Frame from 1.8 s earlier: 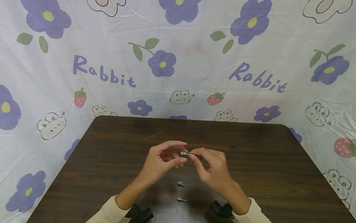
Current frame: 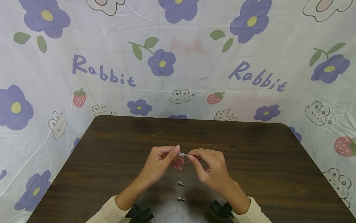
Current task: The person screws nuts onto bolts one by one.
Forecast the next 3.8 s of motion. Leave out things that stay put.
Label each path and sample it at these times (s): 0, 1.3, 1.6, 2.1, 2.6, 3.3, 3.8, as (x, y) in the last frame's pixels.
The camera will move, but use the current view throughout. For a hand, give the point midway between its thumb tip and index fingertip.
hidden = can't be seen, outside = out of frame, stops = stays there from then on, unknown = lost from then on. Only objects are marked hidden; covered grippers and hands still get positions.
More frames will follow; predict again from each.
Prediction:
silver bolt: (184, 155) (184, 155) (184, 155) (185, 154) (184, 153) (182, 163) (182, 172)
silver nut: (182, 155) (182, 154) (182, 155) (182, 154) (182, 153) (180, 162) (180, 172)
left hand: (184, 150) (186, 148) (186, 151) (185, 149) (186, 150) (183, 157) (184, 167)
right hand: (190, 153) (190, 153) (190, 153) (190, 153) (190, 152) (187, 159) (188, 169)

